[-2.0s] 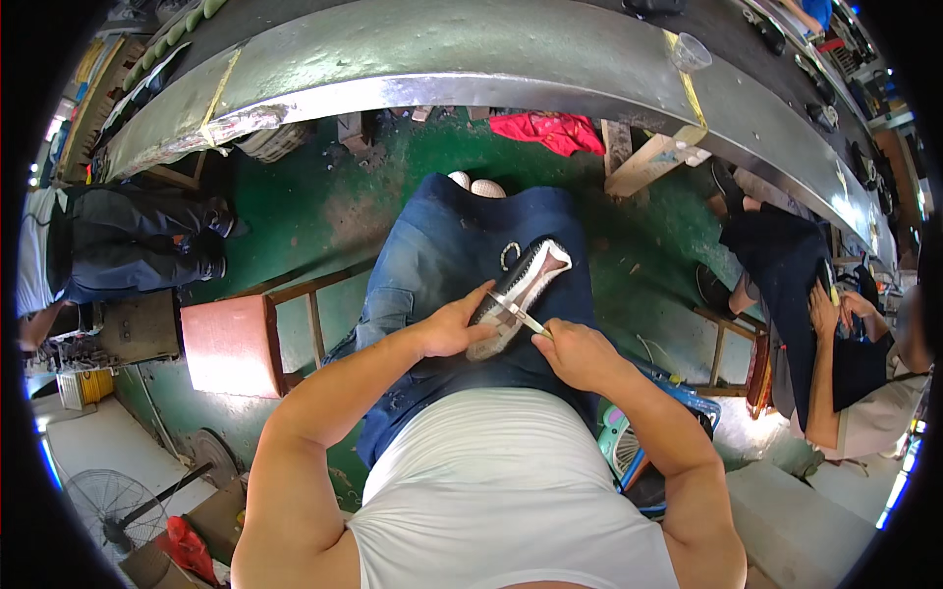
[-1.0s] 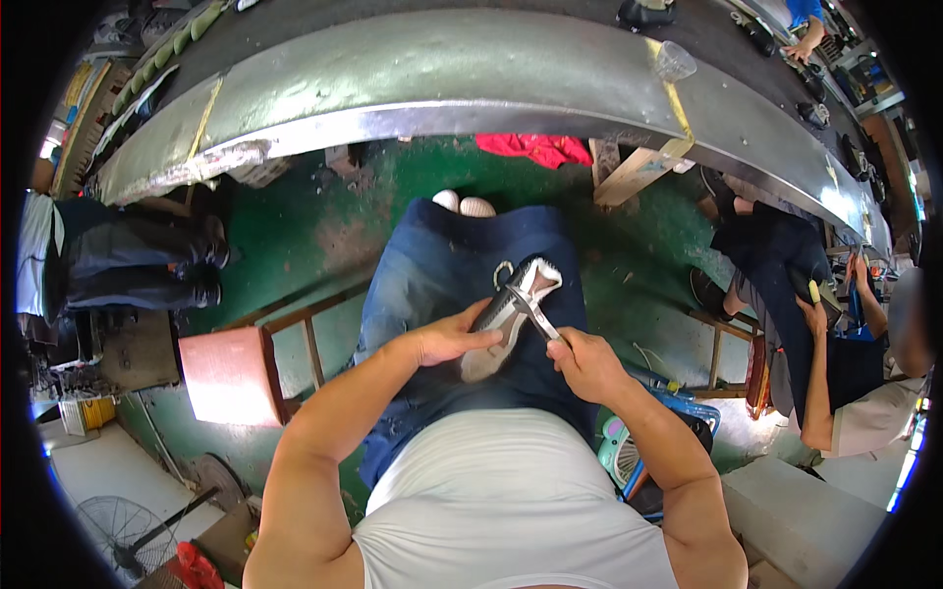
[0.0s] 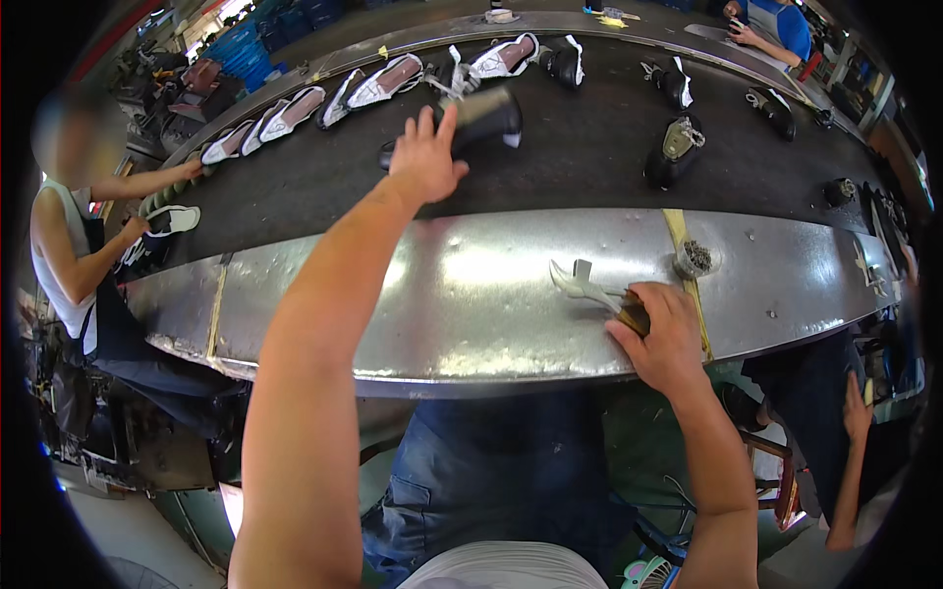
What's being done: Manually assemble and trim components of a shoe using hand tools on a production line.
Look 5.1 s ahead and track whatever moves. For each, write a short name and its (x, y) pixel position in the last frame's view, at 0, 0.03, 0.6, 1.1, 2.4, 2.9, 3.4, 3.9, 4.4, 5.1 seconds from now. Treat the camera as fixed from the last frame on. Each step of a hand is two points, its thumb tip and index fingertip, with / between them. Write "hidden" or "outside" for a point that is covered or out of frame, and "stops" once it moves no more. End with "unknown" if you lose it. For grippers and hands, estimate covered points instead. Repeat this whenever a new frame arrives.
metal lasting pliers: (601, 296) (600, 297) (625, 324) (635, 345) (592, 305) (565, 517) (523, 534) (535, 522) (522, 501) (559, 548)
black loafer on a last: (464, 130) (468, 140) (508, 127) stops
black loafer on a last: (386, 81) (386, 81) (386, 81) (394, 76) (260, 334) (467, 548) (478, 552) (486, 547) (474, 541) (433, 579)
black loafer on a last: (340, 99) (340, 99) (340, 99) (362, 80) (258, 268) (261, 294) stops
left hand: (462, 162)/(444, 115) (464, 169)/(451, 118) (364, 123)/(342, 114) (395, 88)/(364, 100) (332, 242)/(317, 219) (469, 490)/(463, 452) (486, 511)/(479, 460) (496, 509)/(494, 459) (481, 483)/(483, 451) (465, 571)/(423, 532)
right hand: (614, 327)/(636, 290) (613, 329)/(635, 290) (630, 354)/(656, 312) (631, 362)/(662, 327) (602, 343)/(628, 310) (558, 544)/(559, 535) (519, 557)/(518, 544) (532, 546)/(529, 538) (518, 519)/(525, 510) (551, 566)/(547, 550)

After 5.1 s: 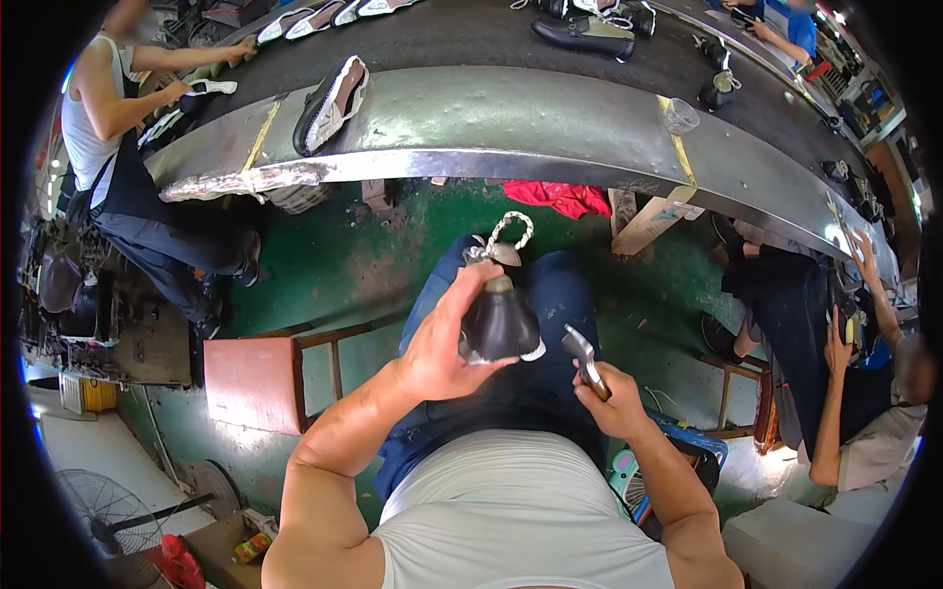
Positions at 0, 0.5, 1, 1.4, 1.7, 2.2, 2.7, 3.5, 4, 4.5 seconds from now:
metal lasting pliers: (586, 365) (566, 306) (583, 323) (553, 370) (540, 367) (546, 335) (566, 305) (550, 350) (597, 358) (587, 359)
black loafer on a last: (498, 314) (526, 340) (537, 336) (543, 332) (532, 335) (532, 325) (536, 323) (535, 335) (529, 315) (522, 338)
left hand: (508, 355)/(488, 265) (534, 325)/(523, 278) (513, 368)/(528, 329) (519, 382)/(504, 327) (496, 335)/(501, 326) (505, 333)/(500, 314) (528, 344)/(531, 314) (517, 363)/(501, 321) (501, 342)/(503, 272) (526, 285)/(534, 296)
right hand: (578, 390)/(574, 369) (538, 350)/(557, 325) (572, 355)/(578, 343) (572, 391)/(570, 360) (560, 390)/(567, 378) (568, 356)/(568, 325) (572, 328)/(580, 330) (559, 367)/(571, 377) (588, 387)/(584, 375) (586, 393)/(585, 381)

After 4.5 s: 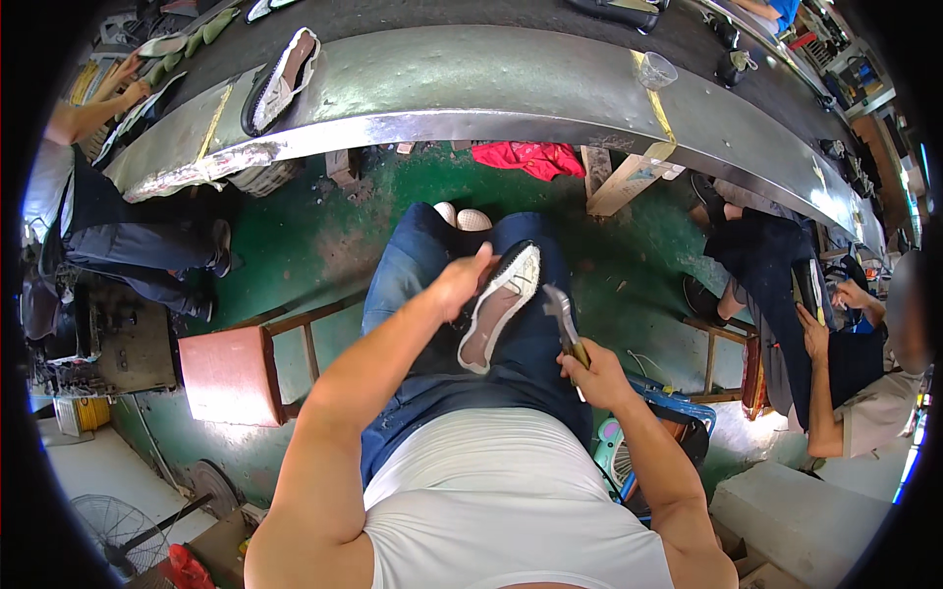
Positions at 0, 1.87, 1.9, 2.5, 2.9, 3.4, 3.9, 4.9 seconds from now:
metal lasting pliers: (567, 327) (527, 319) (526, 318) (548, 277) (526, 301) (532, 293) (566, 288) (571, 290)
black loafer on a last: (498, 306) (508, 300) (508, 299) (513, 297) (510, 298) (503, 302) (493, 301) outside
left hand: (499, 251)/(510, 261) (493, 297)/(493, 263) (495, 298)/(496, 264) (512, 307)/(508, 265) (510, 309)/(483, 266) (494, 341)/(479, 282) (496, 272)/(489, 266) (453, 10)/(443, 1)
right hand: (568, 364)/(567, 350) (532, 348)/(534, 344) (533, 351)/(534, 347) (547, 290)/(549, 306) (534, 321)/(549, 321) (542, 310)/(547, 319) (568, 300)/(552, 317) (580, 297)/(558, 313)

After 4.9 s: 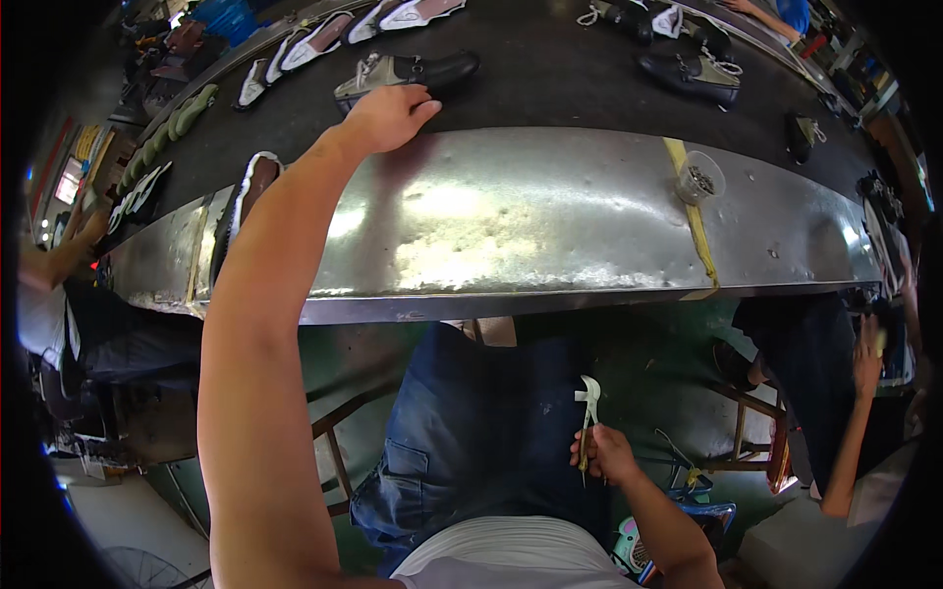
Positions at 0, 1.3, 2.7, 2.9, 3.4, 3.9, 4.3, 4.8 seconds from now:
metal lasting pliers: (589, 412) (540, 469) (521, 459) (559, 523) (476, 485) (501, 486) (450, 476) (559, 405)
black loafer on a last: (408, 77) (376, 195) stops
black loafer on a last: (248, 199) (493, 461) (489, 462) (461, 474) (454, 530) (445, 517) (441, 520) (486, 459)
left hand: (423, 103)/(411, 87) (488, 423)/(492, 393) (480, 429)/(475, 392) (467, 493)/(423, 435) (474, 546)/(431, 533) (463, 537)/(413, 519) (475, 533)/(407, 511) (467, 473)/(460, 434)
right hand: (598, 421)/(576, 436) (546, 503)/(546, 491) (540, 494)/(537, 471) (554, 531)/(552, 513) (461, 524)/(459, 496) (460, 507)/(458, 479) (435, 510)/(429, 484) (512, 460)/(532, 420)

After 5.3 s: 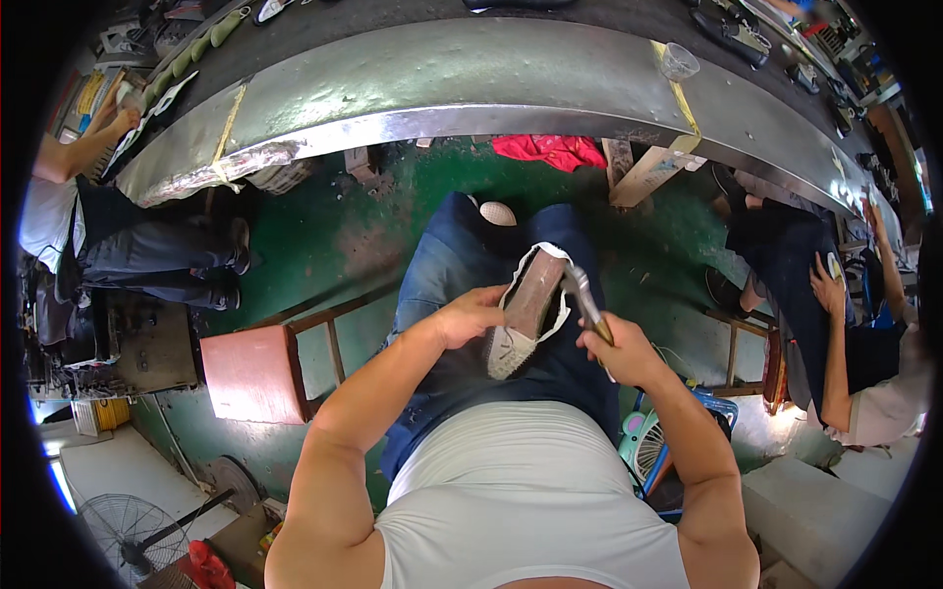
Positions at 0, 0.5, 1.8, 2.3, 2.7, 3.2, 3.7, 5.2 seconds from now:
metal lasting pliers: (586, 303) (544, 331) (553, 309) (532, 349) (598, 321) (584, 332) (573, 314) (572, 295)
black loafer on a last: (528, 309) (533, 315) (538, 311) (536, 305) (521, 284) (530, 309) (535, 314) (537, 316)
left hand: (512, 319)/(528, 297) (504, 306)/(517, 302) (515, 330)/(502, 296) (515, 362)/(509, 294) (497, 310)/(482, 246) (518, 317)/(508, 291) (508, 293)/(509, 290) (550, 305)/(523, 286)
right hand: (584, 340)/(585, 328) (574, 357)/(577, 341) (565, 329)/(576, 333) (548, 361)/(558, 353) (599, 345)/(592, 348) (591, 365)/(589, 356) (590, 342)/(597, 334) (579, 309)/(594, 317)

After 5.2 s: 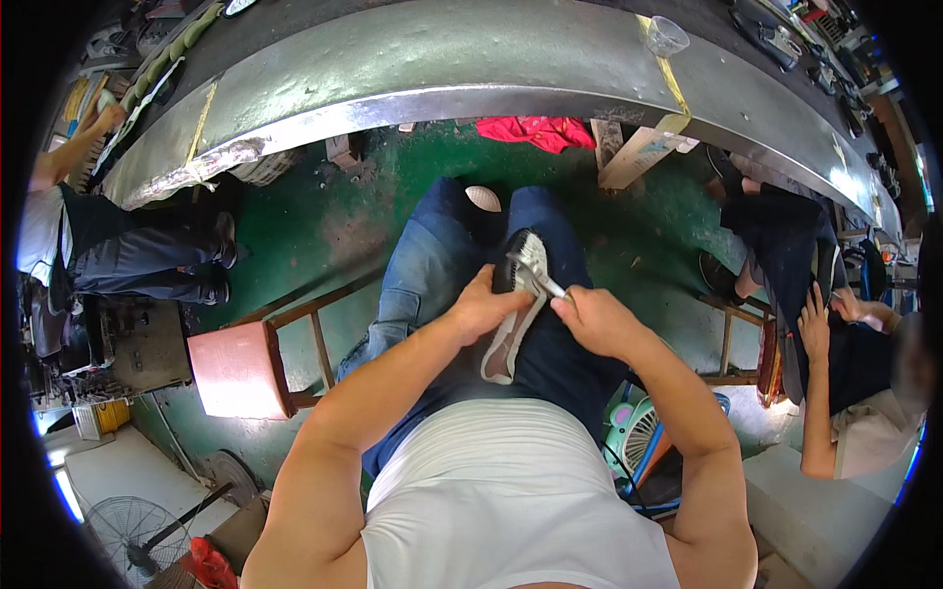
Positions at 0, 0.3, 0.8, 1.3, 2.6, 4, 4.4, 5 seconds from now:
metal lasting pliers: (548, 284) (559, 331) (559, 345) (545, 300) (598, 63) (592, 72) (586, 92) (583, 301)
black loafer on a last: (514, 305) (509, 303) (519, 306) (516, 306) outside outside stops
black loafer on a last: hidden hidden hidden hidden outside outside (471, 256) (494, 287)
left hand: (526, 294)/(500, 273) (529, 290)/(496, 270) (513, 341)/(486, 278) (511, 349)/(480, 277) outside outside (452, 311)/(428, 237) (505, 251)/(492, 200)
right hand: (555, 299)/(573, 307) (574, 357)/(580, 353) (576, 364)/(586, 370) (554, 325)/(562, 321) (618, 85)/(631, 61) (612, 91)/(627, 65) (605, 123)/(627, 93) (575, 344)/(576, 334)

